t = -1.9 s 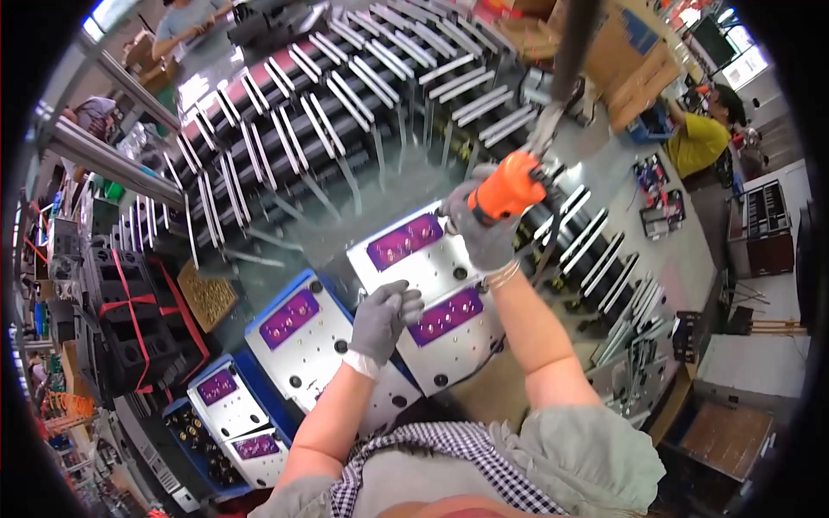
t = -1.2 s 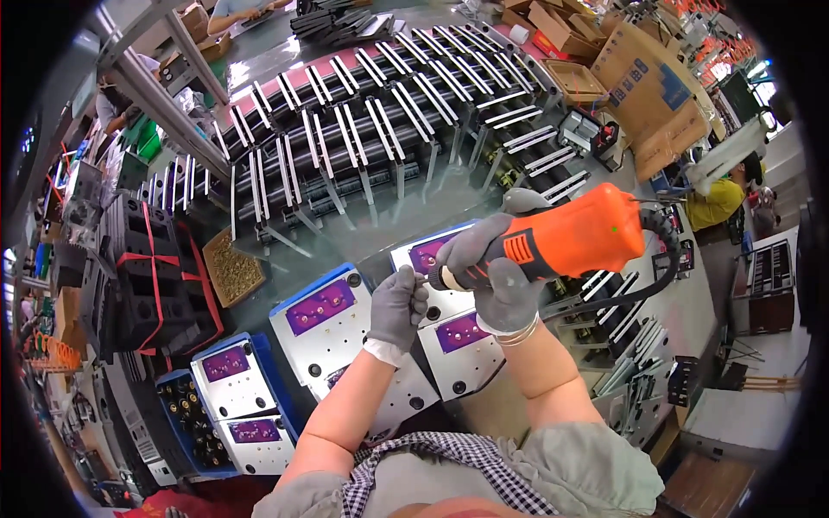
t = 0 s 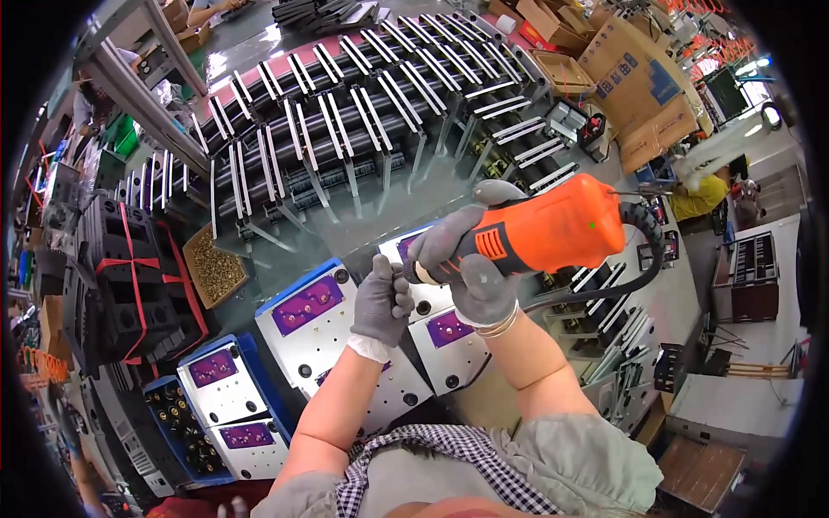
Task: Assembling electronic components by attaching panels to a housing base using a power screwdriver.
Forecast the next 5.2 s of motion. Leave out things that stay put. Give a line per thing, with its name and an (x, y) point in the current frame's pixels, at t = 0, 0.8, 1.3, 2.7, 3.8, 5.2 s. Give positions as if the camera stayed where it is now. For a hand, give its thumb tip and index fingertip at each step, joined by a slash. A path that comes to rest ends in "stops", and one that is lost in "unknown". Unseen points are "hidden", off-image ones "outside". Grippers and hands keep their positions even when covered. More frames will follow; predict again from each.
orange power screwdriver: (525, 236) (542, 235) (536, 241) (425, 243) (285, 243) (311, 307)
left hand: (374, 253)/(395, 267) (377, 256)/(398, 273) (362, 264)/(387, 276) (398, 283)/(363, 215) (326, 273)/(308, 248) (322, 356)/(282, 321)
right hand: (458, 267)/(479, 183) (480, 269)/(490, 177) (465, 277)/(476, 185) (381, 271)/(413, 192) (696, 114)/(712, 88) (328, 351)/(286, 277)

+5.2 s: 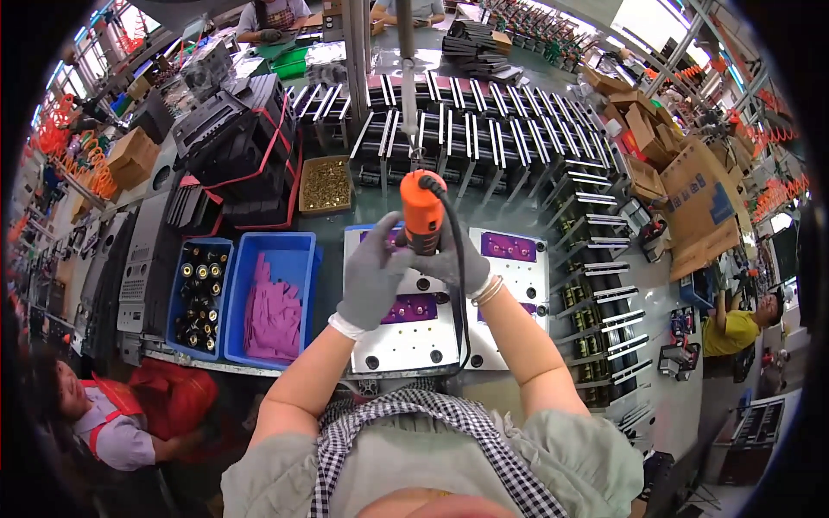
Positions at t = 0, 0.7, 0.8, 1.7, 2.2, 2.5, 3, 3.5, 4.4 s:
orange power screwdriver: (422, 214) (525, 198) (549, 196) (541, 188) (543, 186) (536, 187) (535, 186) (549, 186) (553, 181)
left hand: (411, 249)/(392, 216) (398, 270)/(411, 271) (397, 272)/(409, 271) (389, 278)/(400, 271) (389, 270)/(401, 265) (381, 260)/(392, 254) (381, 269)/(392, 262) (397, 276)/(407, 268) (473, 259)/(481, 229)
right hand: (410, 258)/(417, 187) (484, 216)/(501, 178) (512, 203)/(532, 172) (516, 193)/(531, 172) (509, 194)/(525, 180) (513, 190)/(526, 177) (516, 178)/(516, 186) (516, 192)/(517, 185) (479, 199)/(503, 180)

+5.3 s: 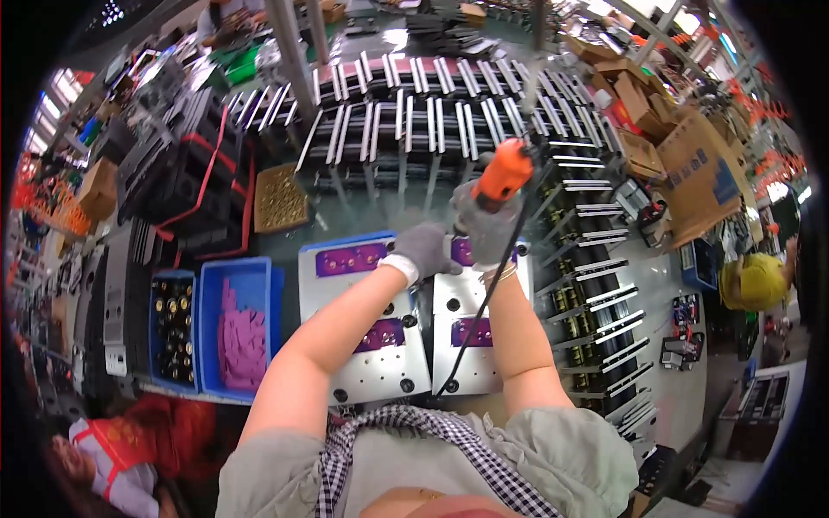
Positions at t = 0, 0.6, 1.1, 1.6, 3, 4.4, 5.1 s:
orange power screwdriver: (500, 181) (463, 197) (247, 277) (287, 266) stops
metal panel with purple circuit board: (347, 272) (347, 272) (347, 272) (347, 272) (347, 272) (365, 284) (352, 349)
metal panel with purple circuit board: (378, 356) (378, 356) (378, 356) (378, 356) (378, 356) (350, 401) (210, 378)
left hand: (454, 267)/(444, 237) (296, 172)/(282, 163) (309, 299)/(291, 256) (242, 421)/(227, 393) (290, 414)/(276, 388) (333, 272)/(353, 257) (176, 367)/(190, 356)
right hand: (450, 196)/(467, 179) (430, 220)/(452, 182) (464, 326)/(581, 270) unknown

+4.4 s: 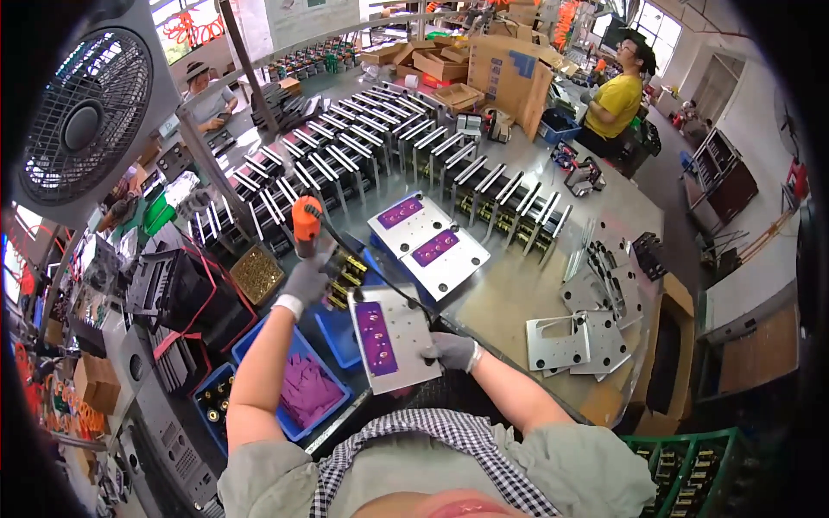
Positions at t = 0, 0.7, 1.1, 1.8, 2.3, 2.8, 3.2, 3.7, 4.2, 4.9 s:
metal panel with purple circuit board: (347, 275) (365, 287) (379, 298) (551, 238) (578, 239) (575, 248) stops
metal panel with purple circuit board: (392, 339) (291, 398) (409, 359) (562, 245) (588, 240) (583, 250) stops
metal panel with purple circuit board: (444, 260) (444, 260) (444, 260) (444, 260) (444, 260) (444, 260) (444, 260) (444, 260) (439, 246) (349, 275)
left hand: (325, 277)/(330, 263) (262, 415)/(267, 399) (378, 354)/(380, 328) (511, 276)/(503, 269) (450, 295)/(430, 262) (459, 293)/(442, 267) (448, 301)/(430, 268) (448, 299)/(430, 263) (421, 248)/(419, 245) (336, 295)/(333, 285)
right hand: (420, 352)/(400, 347) (320, 401)/(322, 377) (431, 359)/(415, 345) (570, 245)/(583, 252) (574, 245)/(591, 240) (430, 168)/(470, 141) (445, 159)/(470, 137) (557, 157)/(592, 153) (461, 266)/(457, 252) (414, 238)/(413, 229)

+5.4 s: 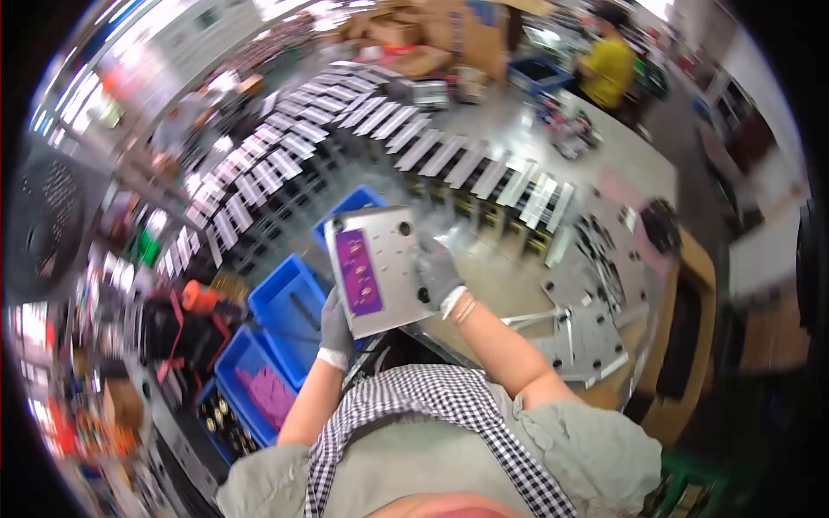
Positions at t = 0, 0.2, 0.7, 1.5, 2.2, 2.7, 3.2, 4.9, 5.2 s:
metal panel with purple circuit board: (382, 269) (408, 279) (433, 306) (381, 352) (282, 419) (147, 453) (131, 404) hidden hidden
metal panel with purple circuit board: hidden hidden hidden (368, 355) (235, 434) (176, 464) (128, 414) hidden hidden
left hand: (346, 293)/(353, 281) (373, 297)/(382, 280) (417, 317)/(416, 298) (276, 372)/(226, 350) (283, 423)/(295, 404) (150, 472)/(150, 461) (128, 408)/(127, 412) (115, 413)/(119, 405) (132, 421)/(134, 408)
right hand: (410, 251)/(405, 232) (428, 256)/(427, 239) (465, 296)/(453, 284) (408, 321)/(384, 318) (303, 394)/(295, 367) (232, 436)/(216, 416) (231, 441)/(217, 425) (233, 443)/(217, 431) (426, 362)/(418, 343)

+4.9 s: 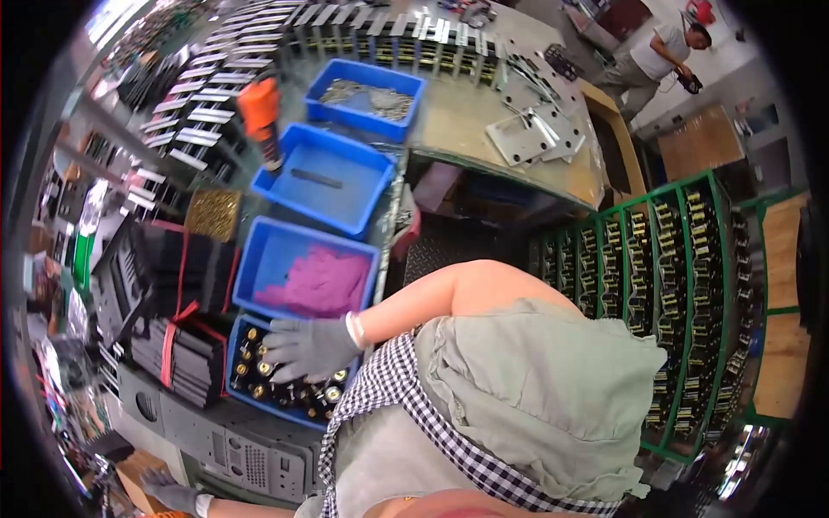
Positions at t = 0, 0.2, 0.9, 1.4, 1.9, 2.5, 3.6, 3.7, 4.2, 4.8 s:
bare metal panel with oblong cutout: (521, 137) (521, 137) (521, 137) (521, 137) (521, 137) (488, 136) (400, 75) (362, 72) (331, 83) (331, 83)
bare metal panel with oblong cutout: hidden hidden hidden hidden hidden hidden hidden hidden (372, 83) (396, 88)
bare metal panel with oblong cutout: hidden hidden hidden (562, 134) (553, 116) hidden hidden hidden hidden (352, 141)
left hand: (143, 483)/(141, 471) (167, 455)/(158, 438) (379, 169)/(369, 167) (538, 152)/(520, 152) (455, 93)/(432, 87) (453, 222)/(432, 224) (414, 167)/(396, 163) (417, 171)/(401, 165) (410, 138)/(395, 128) (335, 188)/(313, 191)
right hand: (309, 378)/(281, 374) (458, 166)/(444, 153) (552, 158)/(541, 125) (558, 146)/(557, 126) (551, 141)/(551, 102) (513, 142)/(486, 135) (425, 97)/(386, 74) (387, 92)/(343, 78) (392, 95)/(355, 91) (383, 139)/(342, 147)

